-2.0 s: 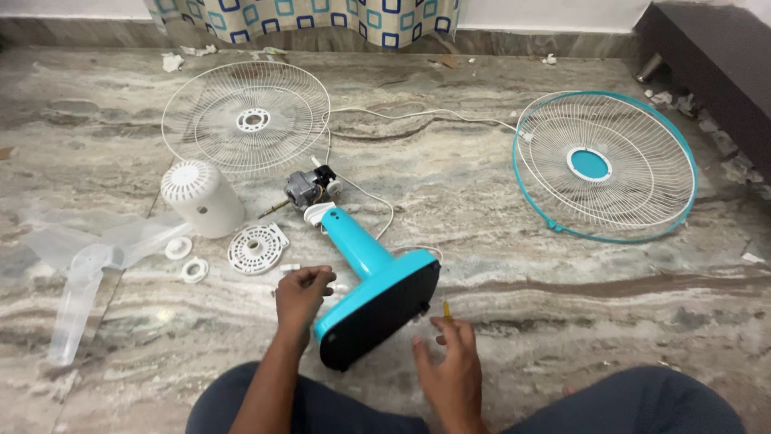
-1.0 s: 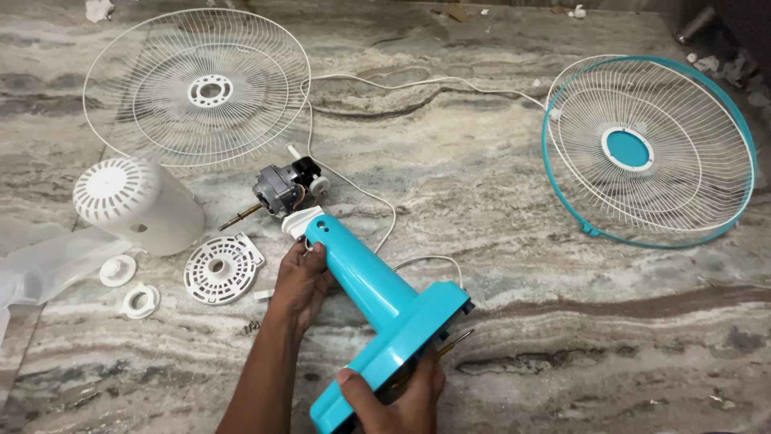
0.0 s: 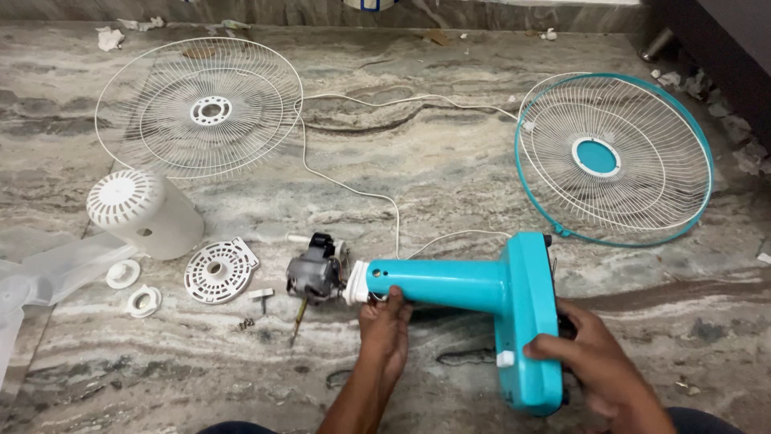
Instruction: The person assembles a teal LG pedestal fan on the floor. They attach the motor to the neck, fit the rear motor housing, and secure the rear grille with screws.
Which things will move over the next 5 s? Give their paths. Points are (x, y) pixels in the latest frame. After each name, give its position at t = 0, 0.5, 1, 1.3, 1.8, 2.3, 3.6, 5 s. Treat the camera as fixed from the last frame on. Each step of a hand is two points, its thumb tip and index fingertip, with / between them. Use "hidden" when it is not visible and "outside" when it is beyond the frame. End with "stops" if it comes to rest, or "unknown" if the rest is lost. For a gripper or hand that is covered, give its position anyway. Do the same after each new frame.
teal fan stand with motor: (452, 285) (454, 286) (476, 297) stops
yellow-handled screwdriver: (483, 310) (492, 287) (504, 261) (411, 317) (409, 315) (436, 275) (416, 280) (418, 283)
white wing knob bolt: (261, 294) (261, 294) (261, 294) (262, 294) (262, 295) hidden (390, 288) (394, 290)
left hand: (398, 285)/(391, 281) (400, 301)/(387, 292) (361, 287)/(358, 282) (262, 287)/(252, 263) (266, 301)/(257, 287) (346, 273)/(345, 255) (386, 296)/(389, 281) (385, 295)/(384, 283)
right hand: (530, 343)/(531, 307) (537, 329)/(528, 301) (492, 296)/(493, 288) (418, 336)/(404, 302) (403, 329)/(402, 316) (410, 281)/(411, 276) (403, 290)/(403, 283) (412, 293)/(400, 286)

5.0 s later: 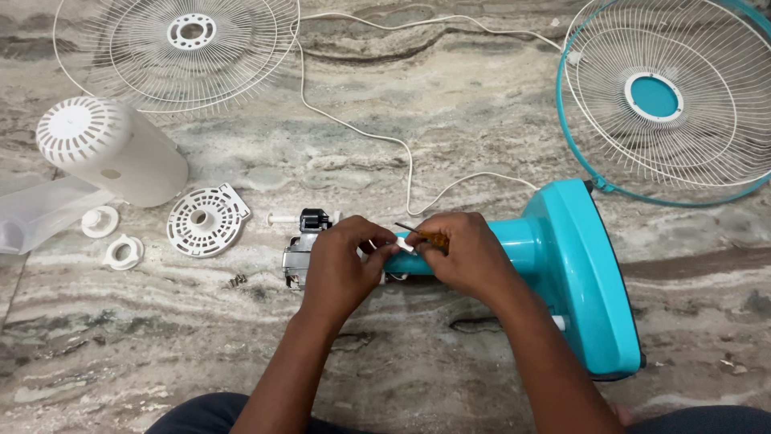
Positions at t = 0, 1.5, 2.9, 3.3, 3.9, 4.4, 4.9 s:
yellow-handled screwdriver: (430, 237) (428, 223) (571, 254) (594, 284) hidden hidden hidden
left hand: (393, 250)/(392, 237) (404, 247)/(397, 234) (398, 250)/(395, 237) (395, 254)/(393, 239) (390, 249)/(401, 234) (392, 250)/(399, 211) (389, 241)/(383, 228)
right hand: (423, 248)/(410, 241) (432, 244)/(430, 220) (567, 269)/(577, 262) (625, 180)/(630, 175) (416, 245)/(413, 236) (417, 237)/(411, 221) (405, 244)/(404, 235)

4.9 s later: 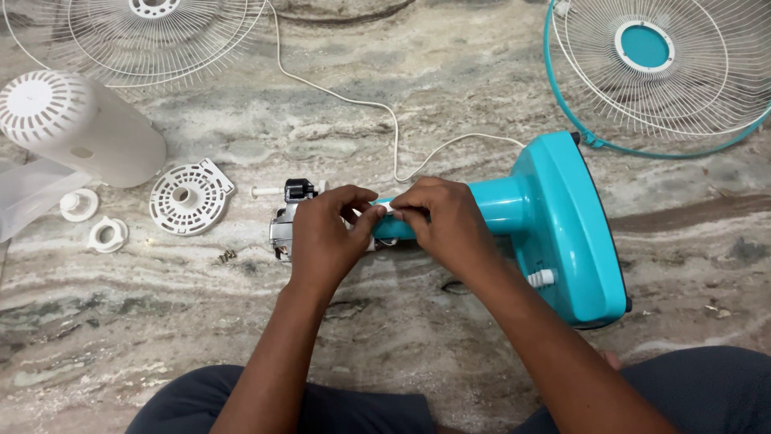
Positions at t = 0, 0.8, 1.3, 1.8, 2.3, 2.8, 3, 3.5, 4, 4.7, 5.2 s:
left hand: (380, 211)/(373, 199) (379, 210)/(372, 188) (388, 214)/(384, 175) (384, 210)/(386, 181) (378, 216)/(376, 181) (383, 218)/(384, 167) (376, 210)/(368, 179) (385, 217)/(388, 170) (385, 215)/(383, 176) (386, 210)/(378, 174) (378, 214)/(368, 179)
right hand: (396, 213)/(394, 205) (395, 211)/(395, 205) (407, 203)/(391, 194) (404, 205)/(394, 194) (422, 208)/(397, 192) (400, 210)/(393, 186) (396, 215)/(392, 197) (400, 210)/(392, 189) (403, 209)/(391, 191) (395, 214)/(387, 194) (396, 214)/(392, 189)

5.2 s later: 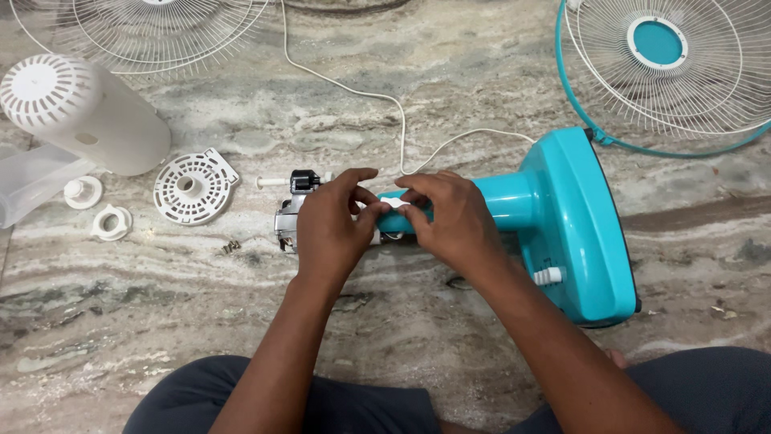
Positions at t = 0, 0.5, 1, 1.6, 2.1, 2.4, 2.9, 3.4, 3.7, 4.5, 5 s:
left hand: (384, 209)/(374, 174) (399, 217)/(394, 164) (391, 220)/(390, 165) (378, 206)/(373, 202) (383, 206)/(376, 205) (384, 200)/(380, 195) (409, 213)/(378, 199) (386, 213)/(398, 190) (376, 213)/(400, 191) (372, 202)/(386, 189) (370, 199)/(382, 189)
right hand: (402, 209)/(399, 185) (424, 189)/(407, 176) (410, 206)/(400, 187) (405, 214)/(397, 196) (408, 201)/(402, 194) (416, 203)/(405, 198) (420, 191)/(407, 177) (416, 201)/(395, 177) (413, 201)/(397, 178) (402, 209)/(402, 180) (403, 207)/(412, 193)

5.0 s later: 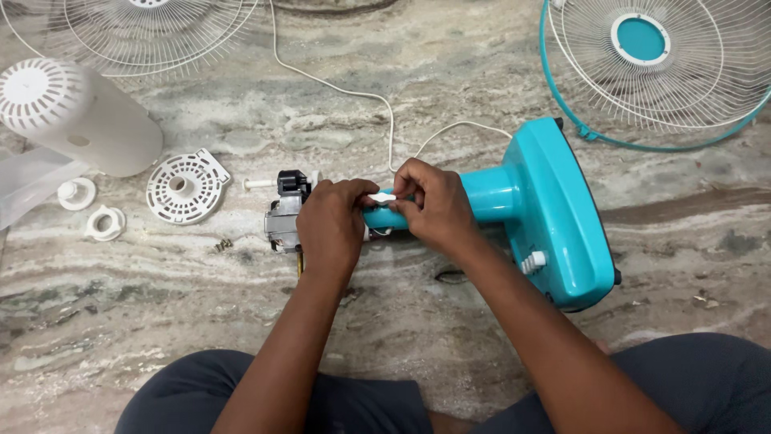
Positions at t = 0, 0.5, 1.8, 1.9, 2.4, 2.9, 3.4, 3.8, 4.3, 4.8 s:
teal fan stand with motor: (478, 197) (478, 197) (478, 197) (478, 197) (478, 197) (472, 201) (490, 203) (519, 201) (540, 222) (524, 235)
left hand: (359, 199)/(371, 188) (368, 200)/(371, 188) (311, 168)/(308, 156) (271, 168)/(270, 162) (270, 200)/(270, 205) (315, 239)/(279, 192) (316, 255)/(288, 209) (304, 219)/(281, 245) (291, 205)/(296, 237) (292, 208)/(297, 237)
right hand: (393, 206)/(401, 192) (386, 207)/(384, 185) (402, 174)/(401, 156) (396, 182)/(401, 171) (388, 255)/(403, 187) (417, 206)/(395, 174) (424, 226)/(409, 197) (428, 226)/(420, 196) (457, 242)/(443, 218) (443, 256)/(433, 230)

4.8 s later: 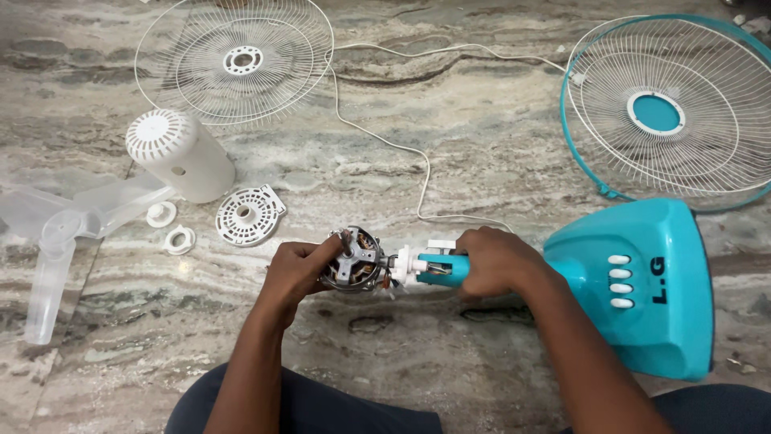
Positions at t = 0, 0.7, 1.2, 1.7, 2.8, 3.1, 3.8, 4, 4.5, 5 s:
teal fan stand with motor: (536, 272) (525, 274) (515, 274) (518, 274) (509, 246) (521, 257) (549, 293) (550, 299) (543, 292) (541, 286)
white vented motor housing: (179, 156) (179, 156) (179, 156) (179, 156) (164, 141) (210, 127) (257, 235) (245, 230) (248, 253) (302, 256)
left hand: (339, 239)/(340, 265) (339, 237)/(341, 259) (339, 236)/(340, 259) (234, 210)/(211, 205) (186, 160)/(84, 155) (191, 160)/(182, 164) (267, 305)/(254, 241) (255, 295)/(223, 231) (175, 235)/(211, 219) (252, 217)/(289, 254)
right hand: (471, 293)/(463, 268) (397, 303)/(398, 216) (379, 297)/(401, 259) (386, 297)/(407, 260) (394, 288)/(410, 253) (396, 287)/(417, 250) (410, 288)/(433, 250) (413, 289)/(432, 251) (415, 285)/(437, 239) (409, 295)/(427, 255)

